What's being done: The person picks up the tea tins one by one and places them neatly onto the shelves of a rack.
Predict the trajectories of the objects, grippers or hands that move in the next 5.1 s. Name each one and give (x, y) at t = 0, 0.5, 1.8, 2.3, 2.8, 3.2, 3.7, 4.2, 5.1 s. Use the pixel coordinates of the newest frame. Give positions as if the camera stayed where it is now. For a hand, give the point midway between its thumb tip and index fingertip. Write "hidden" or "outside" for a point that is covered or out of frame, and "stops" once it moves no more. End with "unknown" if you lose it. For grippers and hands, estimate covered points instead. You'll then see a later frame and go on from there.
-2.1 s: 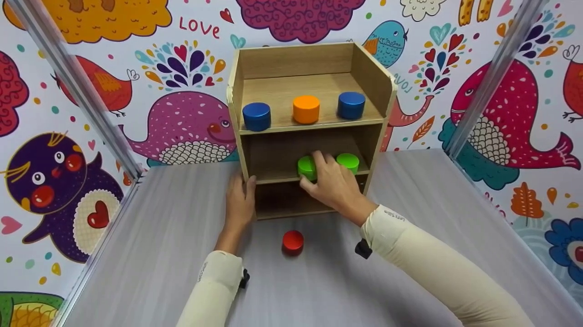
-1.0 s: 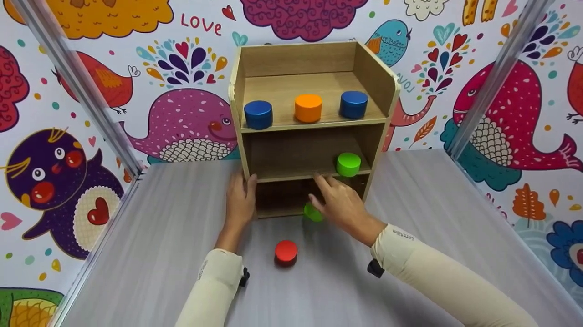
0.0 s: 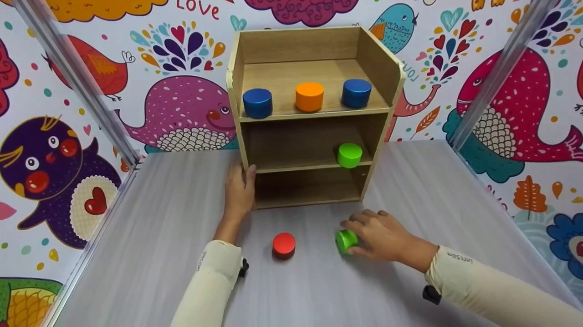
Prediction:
green round tea tin: (346, 242) (344, 244) (331, 240) (321, 226) (316, 202) (314, 192) (309, 179) (310, 169) (309, 159)
right hand: (343, 241) (342, 247) (329, 245) (321, 231) (317, 207) (314, 196) (309, 184) (309, 172) (308, 163)

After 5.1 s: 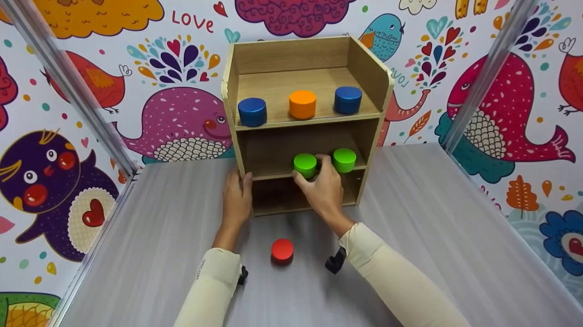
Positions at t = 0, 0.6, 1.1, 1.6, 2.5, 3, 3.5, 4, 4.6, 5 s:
red round tea tin: (282, 252) (282, 252) (282, 252) (282, 252) (283, 252) (282, 249) (280, 237) (280, 221) (278, 204) (274, 194)
right hand: (304, 169) (304, 168) (301, 195) (291, 232) (283, 251) (284, 246) (282, 234) (282, 220) (279, 204) (276, 194)

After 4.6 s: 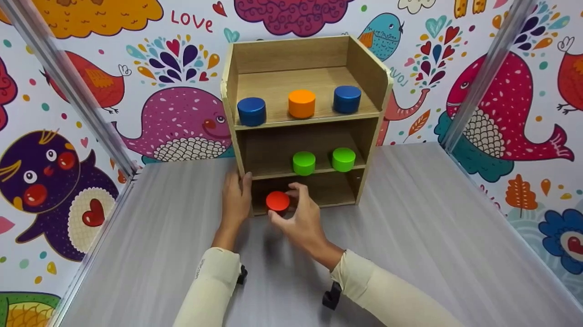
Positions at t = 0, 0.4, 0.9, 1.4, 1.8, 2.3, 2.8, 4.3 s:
red round tea tin: (278, 203) (274, 193) (270, 183) (267, 175) (266, 170) (264, 168) stops
right hand: (279, 204) (276, 193) (272, 182) (268, 174) (266, 169) (264, 167) (262, 166) (266, 196)

